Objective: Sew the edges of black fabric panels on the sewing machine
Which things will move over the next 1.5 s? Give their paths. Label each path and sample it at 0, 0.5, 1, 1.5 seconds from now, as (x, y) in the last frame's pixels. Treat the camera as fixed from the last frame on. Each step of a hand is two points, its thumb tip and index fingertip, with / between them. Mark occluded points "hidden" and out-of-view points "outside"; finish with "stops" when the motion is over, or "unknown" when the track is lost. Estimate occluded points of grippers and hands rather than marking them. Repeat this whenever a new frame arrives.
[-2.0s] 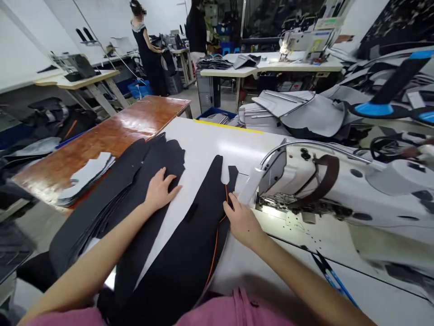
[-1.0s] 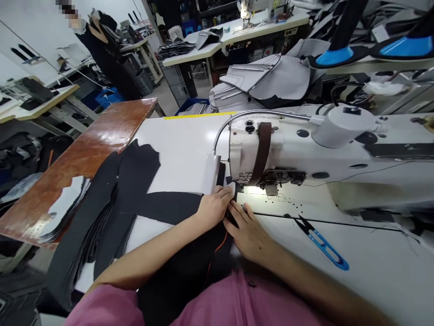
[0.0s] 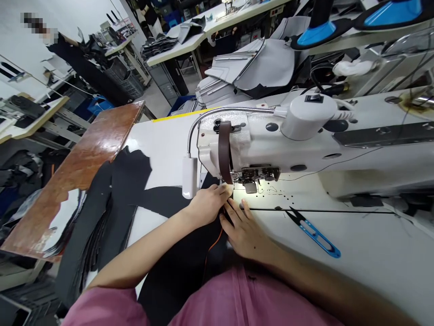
black panel with orange piping: (184, 263) (186, 263) (188, 261) (192, 255)
curved black fabric panel: (170, 199) (172, 200) (177, 200) (186, 202)

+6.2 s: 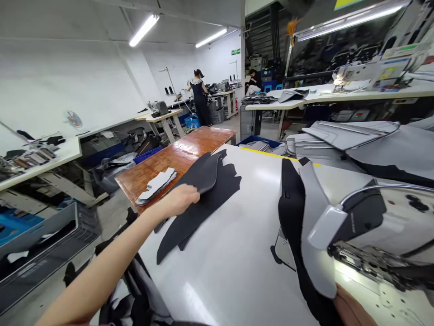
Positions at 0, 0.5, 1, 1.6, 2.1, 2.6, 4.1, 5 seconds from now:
black panel with orange piping: hidden (296, 222) (289, 231) (296, 214) (297, 211) (289, 193) (281, 201) (244, 222)
curved black fabric panel: hidden (320, 203) (307, 226) (306, 201) (305, 193) (299, 183) (288, 187) (255, 211)
left hand: (190, 197)/(194, 203) (330, 313)/(338, 304) (316, 279)/(322, 279) (322, 264)/(322, 270) (323, 255)/(319, 262) (323, 252)/(316, 256) (182, 181)/(181, 177) (163, 181)/(162, 181)

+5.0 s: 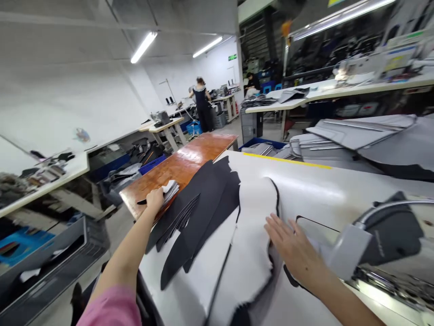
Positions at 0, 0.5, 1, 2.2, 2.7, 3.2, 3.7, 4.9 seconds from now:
black panel with orange piping: (250, 240) (283, 262) (301, 267) (321, 259) (321, 261) (317, 258) (322, 247) (323, 221)
curved black fabric panel: (261, 226) (295, 242) (320, 236) (329, 229) (326, 225) (321, 221) (326, 211) (337, 196)
small light gray fabric piece: (161, 190) (178, 173) hidden (358, 293) (353, 295) (352, 294) (357, 293) hidden
left hand: (165, 194)/(164, 194) (186, 177)/(179, 169) unknown
right hand: (283, 241)/(262, 232) (321, 306)/(303, 305) outside outside/(347, 304) outside/(346, 321) outside/(340, 320) outside/(344, 298) outside

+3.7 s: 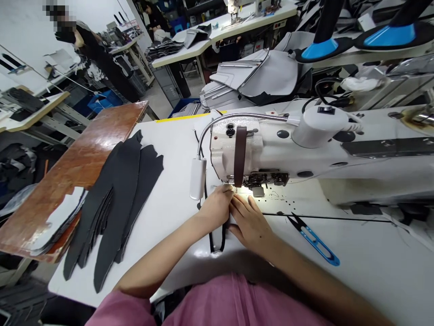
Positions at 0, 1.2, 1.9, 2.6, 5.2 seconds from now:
black panel with orange piping: (212, 179) (213, 160) (179, 172) (184, 160) hidden
curved black fabric panel: (210, 152) (216, 137) (179, 159) (187, 147) hidden
left hand: (226, 200)/(236, 199) (221, 191)/(229, 189) (228, 208)/(233, 198) (230, 205)/(234, 197) unknown
right hand: (231, 224)/(226, 203) (267, 197)/(261, 187) (246, 207)/(235, 206) (241, 206)/(237, 210) unknown

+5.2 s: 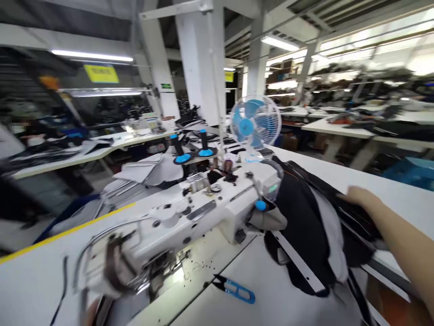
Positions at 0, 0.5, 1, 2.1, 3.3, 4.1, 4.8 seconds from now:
black panel with orange piping: (342, 208) hidden hidden outside outside outside outside

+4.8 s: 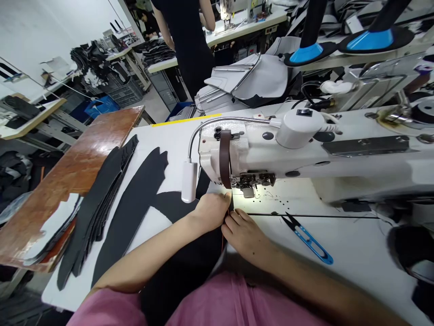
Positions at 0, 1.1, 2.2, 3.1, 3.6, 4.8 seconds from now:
black panel with orange piping: (186, 263) (190, 254) (202, 195) (200, 174) (192, 163) (179, 167)
curved black fabric panel: (176, 205) (183, 207) (212, 181) (201, 154) (193, 140) (186, 150)
left hand: (222, 206)/(226, 199) (224, 207)/(226, 202) (219, 210)/(227, 199) (217, 194)/(227, 197) (224, 187)/(225, 189) (220, 183)/(220, 186)
right hand: (228, 230)/(227, 232) (228, 224)/(224, 214) (231, 233)/(225, 226) (222, 250)/(217, 222) (217, 242)/(213, 210) (209, 218)/(210, 195)

